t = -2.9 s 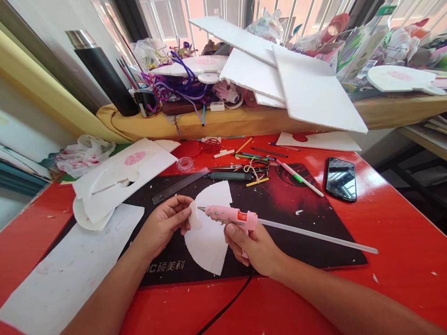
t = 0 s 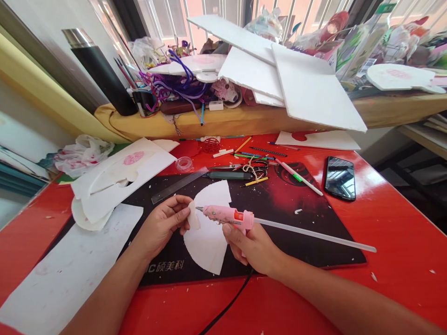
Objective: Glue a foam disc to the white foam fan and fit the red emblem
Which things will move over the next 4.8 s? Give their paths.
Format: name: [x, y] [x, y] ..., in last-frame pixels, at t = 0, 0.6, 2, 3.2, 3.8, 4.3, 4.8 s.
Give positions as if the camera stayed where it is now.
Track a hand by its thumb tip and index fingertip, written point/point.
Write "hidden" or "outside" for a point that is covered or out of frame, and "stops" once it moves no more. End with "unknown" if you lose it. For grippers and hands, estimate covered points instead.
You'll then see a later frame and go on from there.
right hand: [221, 224]/[206, 214] [222, 223]/[210, 225] [219, 223]/[207, 212] [219, 222]/[207, 213] [219, 223]/[206, 214] [222, 223]/[218, 237] [223, 220]/[219, 233]

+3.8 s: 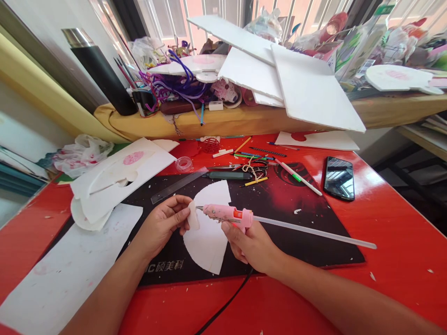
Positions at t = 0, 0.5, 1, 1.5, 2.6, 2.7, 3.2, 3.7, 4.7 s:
small white foam piece: [193, 217] [193, 217] [192, 216] [193, 217] [193, 216] [194, 216] [194, 217] [193, 217] [184, 209]
left hand: [192, 208]/[192, 204] [192, 208]/[192, 203] [191, 209]/[192, 203] [192, 208]/[192, 204] [192, 208]/[192, 203] [192, 208]/[192, 203] [192, 208]/[192, 203] [192, 208]/[192, 203] [183, 203]/[182, 198]
right hand: [219, 223]/[206, 214] [222, 222]/[218, 237] [222, 220]/[218, 232] [224, 219]/[224, 236] [220, 222]/[206, 214] [220, 221]/[206, 213] [220, 222]/[208, 213] [220, 224]/[205, 216] [221, 227]/[215, 230]

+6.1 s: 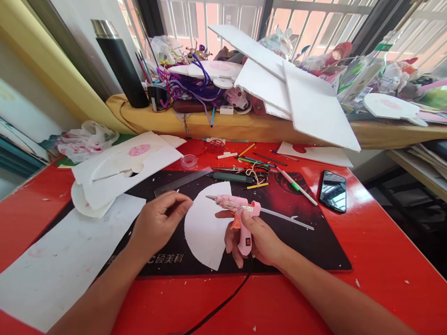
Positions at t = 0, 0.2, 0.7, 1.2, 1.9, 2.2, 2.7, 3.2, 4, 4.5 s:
pink hot glue gun: [237, 206] [236, 206] [231, 215] [225, 215] [229, 211] [226, 214] [227, 212] [225, 215] [229, 211] [228, 211]
left hand: [191, 201]/[190, 205] [214, 230]/[219, 235] [234, 238]/[229, 246] [233, 234]/[227, 245] [233, 231]/[227, 244] [235, 234]/[230, 248] [230, 232]/[226, 240] [235, 233]/[229, 245] [231, 227]/[228, 236] [230, 225]/[227, 230]
right hand: [241, 207]/[213, 215] [241, 208]/[211, 213] [232, 223]/[208, 232] [219, 225]/[204, 231] [229, 218]/[227, 261] [227, 221]/[218, 259] [226, 220]/[228, 264] [226, 222]/[226, 263] stops

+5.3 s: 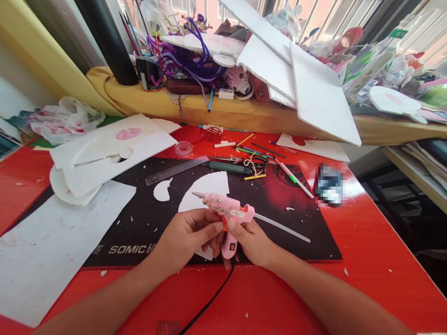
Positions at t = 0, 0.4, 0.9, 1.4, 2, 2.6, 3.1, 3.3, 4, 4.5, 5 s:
pink hot glue gun: [229, 207] [243, 196] [235, 201] [235, 201] [234, 203] [229, 204] [210, 189] [213, 192] stops
small white foam piece: [161, 191] [162, 190] [162, 190] [162, 188] [171, 181] [185, 184] [175, 179] [173, 179] [183, 188] stops
left hand: [229, 222]/[223, 231] [178, 186]/[179, 190] [164, 187]/[154, 183] [167, 191]/[158, 186] [175, 178]/[169, 171] [185, 183]/[184, 177] [174, 175]/[176, 173] [172, 175]/[174, 172] [184, 181]/[184, 180] stops
right hand: [225, 217]/[206, 238] [238, 200]/[214, 205] [229, 209]/[210, 215] [229, 210]/[209, 216] [228, 213]/[213, 224] [220, 213]/[208, 222] [203, 195]/[199, 214] [206, 197]/[204, 214] [207, 201]/[212, 218] stops

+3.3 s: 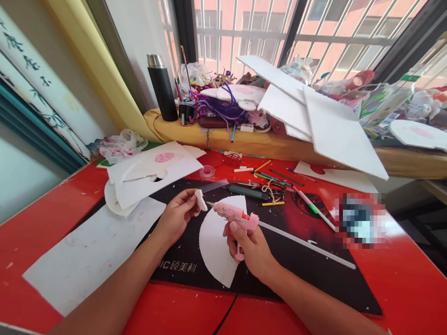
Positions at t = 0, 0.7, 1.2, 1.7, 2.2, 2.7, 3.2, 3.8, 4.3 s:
small white foam piece: [200, 200] [209, 209] stops
left hand: [200, 197]/[200, 194] [209, 203]/[207, 202] stops
right hand: [230, 220]/[225, 236] [228, 224]/[232, 242] [229, 222]/[237, 242] [229, 222]/[235, 242] [228, 223]/[236, 244] [228, 223]/[237, 243] [228, 224]/[236, 243] [227, 224]/[234, 242] [226, 225]/[231, 242]

